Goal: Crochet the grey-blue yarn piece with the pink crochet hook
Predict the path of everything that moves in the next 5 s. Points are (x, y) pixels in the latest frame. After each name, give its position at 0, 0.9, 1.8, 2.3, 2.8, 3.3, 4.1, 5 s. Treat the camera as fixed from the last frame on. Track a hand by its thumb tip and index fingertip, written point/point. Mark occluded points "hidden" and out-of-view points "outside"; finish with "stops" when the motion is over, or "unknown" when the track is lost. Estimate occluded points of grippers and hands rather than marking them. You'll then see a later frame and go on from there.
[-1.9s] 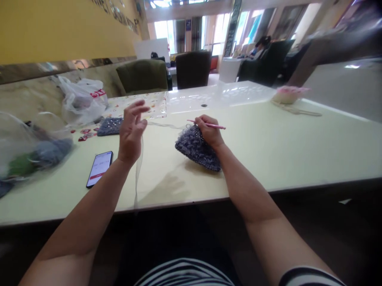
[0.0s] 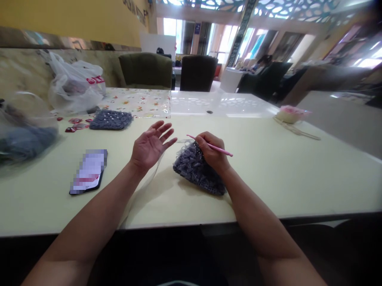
grey-blue crochet piece: (197, 169) (193, 173) (193, 174) (190, 176) (192, 179) (194, 178) (184, 168) (177, 164)
pink crochet hook: (211, 146) (205, 151) (205, 151) (205, 151) (203, 154) (206, 153) (208, 154) (199, 163)
sheer grey ribbon yarn strand: (161, 155) (181, 148) (180, 146) (162, 171) (139, 205) (141, 205) (145, 201) (143, 202)
left hand: (157, 131)/(163, 124) (182, 148)/(188, 149) (180, 149)/(183, 149) (183, 146)/(190, 149) (185, 154)/(189, 156) (186, 157)/(192, 152) (179, 154)/(186, 141) (174, 151)/(181, 138)
right hand: (197, 138)/(198, 146) (191, 144)/(191, 150) (191, 143)/(191, 149) (190, 145)/(189, 151) (187, 150)/(186, 155) (190, 148)/(188, 152) (191, 151)/(186, 155) (183, 156)/(182, 159)

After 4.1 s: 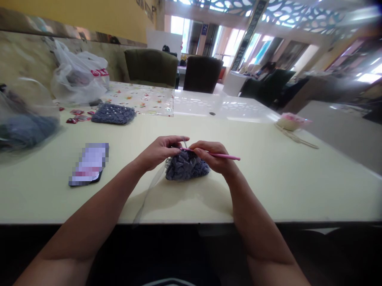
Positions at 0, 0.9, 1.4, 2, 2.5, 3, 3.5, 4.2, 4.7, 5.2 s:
grey-blue crochet piece: (186, 166) (180, 162) (178, 164) (180, 169) (181, 168) (189, 171) (186, 174) (181, 176) (183, 176) (179, 176)
pink crochet hook: (212, 154) (201, 162) (187, 165) (198, 165) (208, 160) (209, 155) (200, 160) (197, 165) (195, 163) (199, 167)
left hand: (183, 152)/(189, 140) (177, 149)/(185, 137) (182, 148)/(182, 137) (180, 151)/(187, 139) (180, 152)/(186, 138) (187, 151)/(192, 146) (188, 152)/(183, 127) (187, 154)/(186, 131) (188, 153)/(180, 125) (181, 153)/(185, 131)
right hand: (195, 150)/(190, 154) (186, 154)/(185, 157) (179, 151)/(185, 155) (183, 157)/(186, 158) (193, 150)/(195, 160) (194, 146)/(195, 153) (186, 151)/(189, 156) (184, 156)/(187, 159) (183, 151)/(188, 158) (185, 158)/(187, 158)

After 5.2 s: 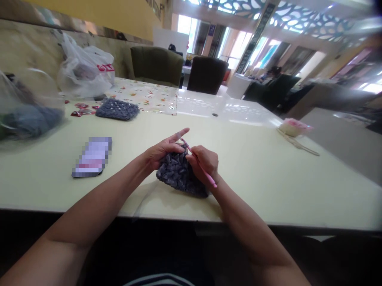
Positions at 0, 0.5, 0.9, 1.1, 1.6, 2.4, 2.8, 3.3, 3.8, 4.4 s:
grey-blue crochet piece: (180, 173) (181, 175) (188, 177) (185, 171) (180, 162) (185, 170) (178, 160) (184, 166) (184, 167) (184, 171)
pink crochet hook: (201, 165) (210, 157) (206, 160) (211, 156) (212, 155) (200, 164) (207, 159) (208, 158) (198, 164) (201, 163)
sheer grey ribbon yarn strand: (145, 195) (143, 196) (145, 196) (145, 195) (147, 190) (155, 189) (148, 192) (149, 192) (148, 198) (151, 197)
left hand: (183, 151)/(189, 130) (182, 150)/(190, 134) (190, 149)/(195, 138) (185, 145)/(193, 137) (182, 146)/(188, 130) (186, 151)/(193, 140) (178, 147)/(187, 133) (188, 150)/(193, 136) (191, 150)/(188, 134) (189, 152)/(188, 131)
right hand: (187, 156)/(189, 156) (194, 150)/(194, 157) (191, 150)/(188, 148) (198, 148)/(192, 147) (197, 149)/(189, 150) (185, 157)/(188, 156) (193, 152)/(191, 154) (192, 149)/(193, 153) (188, 149)/(192, 155) (188, 154)/(190, 153)

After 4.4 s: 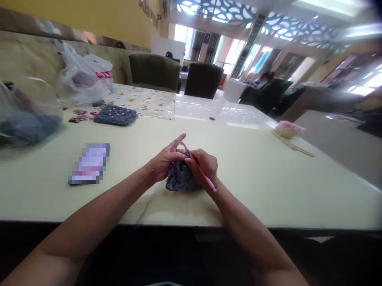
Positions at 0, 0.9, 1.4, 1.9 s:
pink crochet hook: (199, 168) (198, 171) (212, 162) (205, 162)
left hand: (187, 157)/(186, 135) (187, 156)/(186, 135) (177, 151)/(182, 129) (184, 153)/(181, 128)
right hand: (186, 159)/(188, 158) (185, 162)/(188, 158) (198, 153)/(196, 161) (189, 153)/(190, 158)

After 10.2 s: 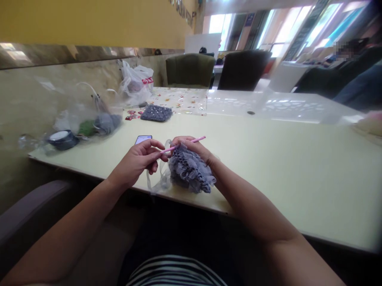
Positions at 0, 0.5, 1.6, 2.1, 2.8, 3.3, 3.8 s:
grey-blue crochet piece: (192, 168) (203, 165) (223, 162) (230, 161) (239, 160) (254, 154) (244, 155)
pink crochet hook: (182, 145) (194, 139) (217, 134) (226, 134) (238, 135) (254, 130) (245, 132)
sheer grey ribbon yarn strand: (160, 181) (165, 172) (177, 157) (185, 163) (195, 170) (182, 162) (173, 156)
left hand: (167, 153)/(164, 150) (131, 151)/(128, 148) (164, 139)/(164, 136) unknown
right hand: (177, 142)/(172, 149) (188, 135)/(186, 141) (216, 128)/(208, 134) unknown

